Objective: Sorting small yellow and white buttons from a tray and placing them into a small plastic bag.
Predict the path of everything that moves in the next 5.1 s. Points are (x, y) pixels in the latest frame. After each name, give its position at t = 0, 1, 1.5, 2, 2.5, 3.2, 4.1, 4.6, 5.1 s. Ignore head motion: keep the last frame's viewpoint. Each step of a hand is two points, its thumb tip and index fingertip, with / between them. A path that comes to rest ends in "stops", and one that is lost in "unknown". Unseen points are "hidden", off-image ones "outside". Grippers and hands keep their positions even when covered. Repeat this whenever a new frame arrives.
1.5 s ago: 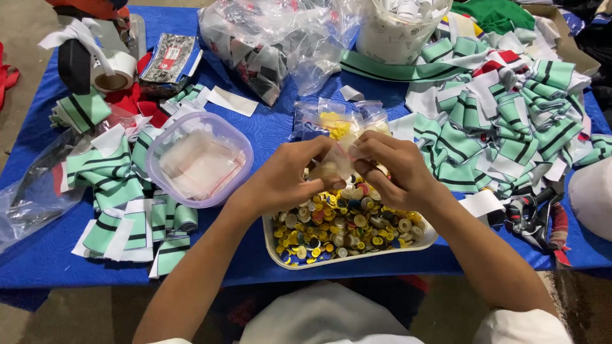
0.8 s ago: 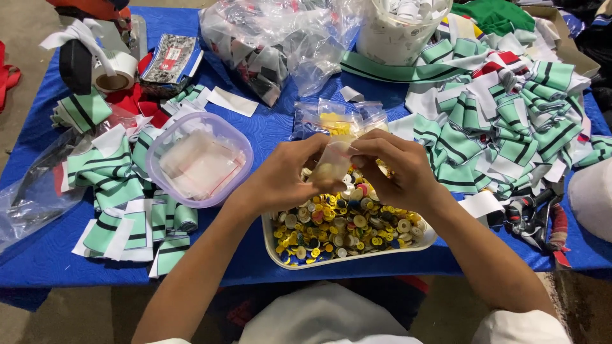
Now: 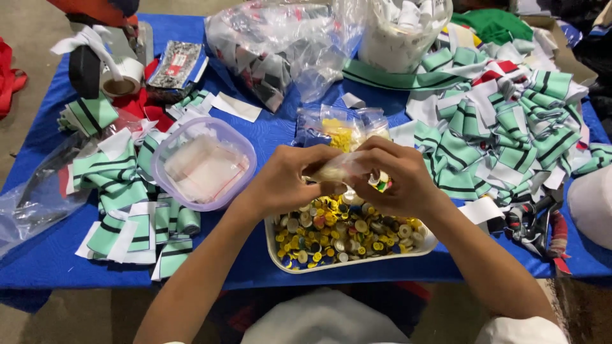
small clear plastic bag of cream buttons: (338, 168) (330, 164) (331, 165) (343, 162) (333, 161) (327, 159) stops
left hand: (343, 189)/(350, 159) (339, 178)/(346, 155) (343, 187)/(346, 148) (336, 187)/(353, 140) (345, 176)/(341, 144) (342, 169)/(340, 143) stops
right hand: (351, 173)/(347, 165) (351, 164)/(342, 163) (350, 167)/(345, 173) (353, 170)/(345, 171) (363, 175)/(368, 176) (358, 193)/(350, 185) (331, 234)/(328, 221) (328, 221)/(323, 222) (349, 199)/(345, 187)

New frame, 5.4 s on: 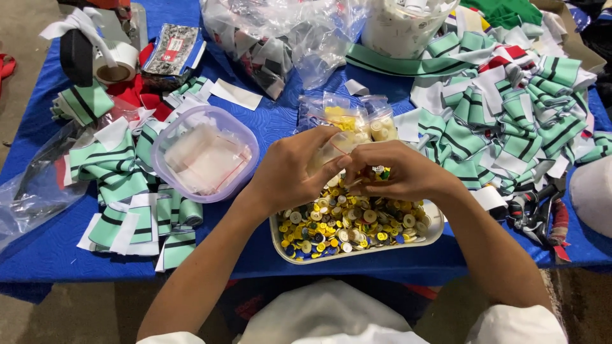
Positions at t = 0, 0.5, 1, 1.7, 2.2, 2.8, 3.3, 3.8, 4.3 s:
small clear plastic bag of cream buttons: (331, 153) (331, 154) (338, 157) (341, 163) (335, 161) (332, 156) (338, 165) (343, 161) (336, 153)
left hand: (347, 159)/(346, 137) (348, 159)/(345, 136) (350, 171)/(350, 139) (355, 182)/(355, 151) (355, 179)/(348, 152) (348, 167)/(349, 146) (353, 183)/(349, 156) (350, 188)/(357, 141) (346, 172)/(345, 153)
right hand: (350, 192)/(348, 184) (359, 181)/(357, 162) (373, 153)/(373, 134) (377, 153)/(368, 143) (393, 168)/(387, 155) (397, 162)/(383, 156) (361, 167)/(349, 158) (364, 164)/(351, 158) (370, 167)/(353, 146)

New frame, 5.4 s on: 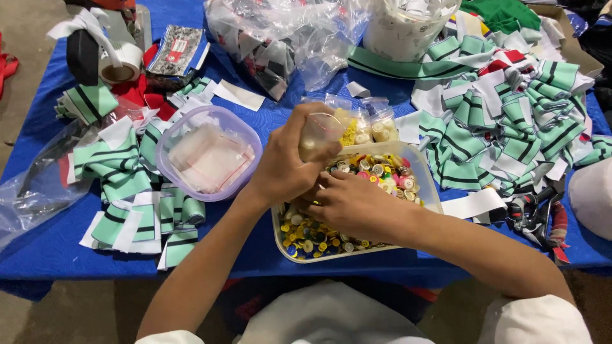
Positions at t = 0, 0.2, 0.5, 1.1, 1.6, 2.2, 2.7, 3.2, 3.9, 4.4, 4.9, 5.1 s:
small clear plastic bag of cream buttons: (319, 137) (324, 141) (327, 146) (334, 154) (335, 156) (329, 149) (326, 143) (326, 145) (339, 156) (323, 143) stops
left hand: (341, 149)/(333, 111) (345, 157)/(339, 124) (349, 161)/(347, 129) (347, 170)/(346, 146) (346, 174)/(348, 150) (347, 162)/(343, 142) (347, 153)/(340, 136) (347, 155)/(342, 137) (351, 176)/(351, 151) (344, 153)/(339, 138) stops
right hand: (318, 214)/(310, 209) (327, 215)/(316, 213) (358, 193)/(344, 191) (365, 172)/(356, 169) (368, 172)/(360, 160) (359, 173)/(356, 170) (330, 211)/(313, 207) (333, 220)/(324, 218) (361, 149)/(360, 142) (360, 164)/(339, 158) (352, 184)/(338, 176) (354, 191)/(358, 189)

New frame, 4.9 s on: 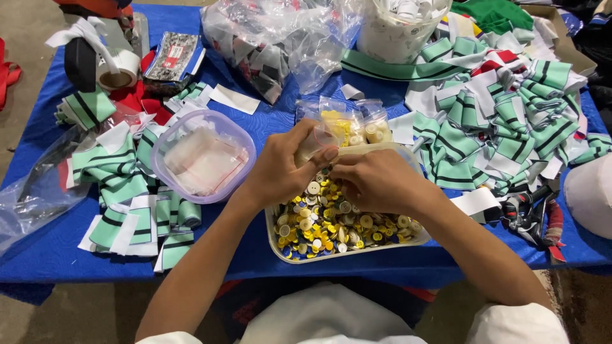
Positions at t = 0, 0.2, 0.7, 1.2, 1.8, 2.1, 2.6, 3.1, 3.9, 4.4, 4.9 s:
small clear plastic bag of cream buttons: (316, 143) (315, 143) (315, 141) (314, 146) (325, 153) (326, 156) (329, 155) (335, 151) (312, 144) (316, 151) (318, 148)
left hand: (336, 156)/(329, 140) (336, 155)/(330, 141) (335, 154)/(328, 141) (337, 159)/(332, 142) (341, 164)/(338, 147) (340, 171)/(342, 150) (340, 173)/(346, 140) (343, 174)/(343, 146) (335, 158)/(334, 128) (340, 166)/(340, 135) (340, 163)/(340, 137)
right hand: (346, 185)/(333, 177) (348, 192)/(352, 190) (335, 184)/(319, 177) (337, 185)/(326, 184) (361, 152)/(360, 135) (355, 151)/(345, 150) (353, 150)/(333, 148) (361, 144)/(350, 137) (336, 195)/(313, 193) (340, 189)/(322, 179) (335, 178)/(332, 175)

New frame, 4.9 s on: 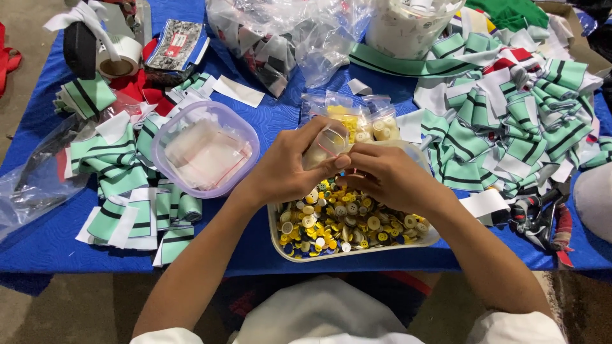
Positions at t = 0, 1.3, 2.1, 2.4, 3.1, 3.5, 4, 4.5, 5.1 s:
small clear plastic bag of cream buttons: (325, 145) (341, 156) (334, 151) (332, 148) (332, 150) (333, 150) (334, 155) (338, 169) (342, 152)
left hand: (348, 161)/(349, 134) (356, 178)/(355, 147) (348, 168)/(348, 142) (345, 163)/(349, 142) (344, 164)/(348, 142) (345, 163)/(349, 142) (349, 172)/(352, 146) (353, 192)/(358, 163) (347, 177)/(356, 130)
right hand: (341, 177)/(338, 173) (368, 148)/(363, 133) (382, 184)/(376, 181) (353, 217)/(340, 189) (353, 187)/(351, 185) (354, 234)/(346, 220) (355, 210)/(347, 208) (371, 170)/(367, 161) (367, 207)/(355, 180)

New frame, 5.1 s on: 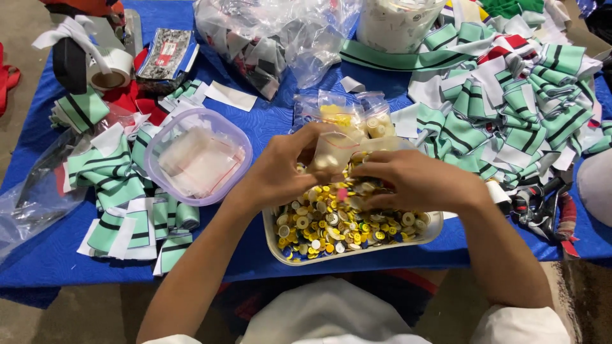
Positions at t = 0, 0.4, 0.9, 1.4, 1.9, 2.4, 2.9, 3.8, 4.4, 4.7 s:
small clear plastic bag of cream buttons: (333, 153) (332, 146) (331, 145) (332, 144) (327, 160) (331, 170) stops
left hand: (339, 177)/(345, 129) (337, 174)/(339, 129) (334, 166)/(338, 127) (333, 164)/(340, 125) (342, 180)/(350, 151) (342, 191)/(351, 159) (349, 191)/(346, 163) (347, 187)/(351, 153) stops
right hand: (363, 206)/(350, 180) (361, 190)/(343, 177) (361, 185)/(358, 183) (360, 188)/(375, 190) (367, 166)/(372, 175) (359, 167)/(356, 171) (410, 153)/(408, 146) (362, 175)/(340, 165) (363, 170)/(350, 168) (364, 168)/(353, 163)

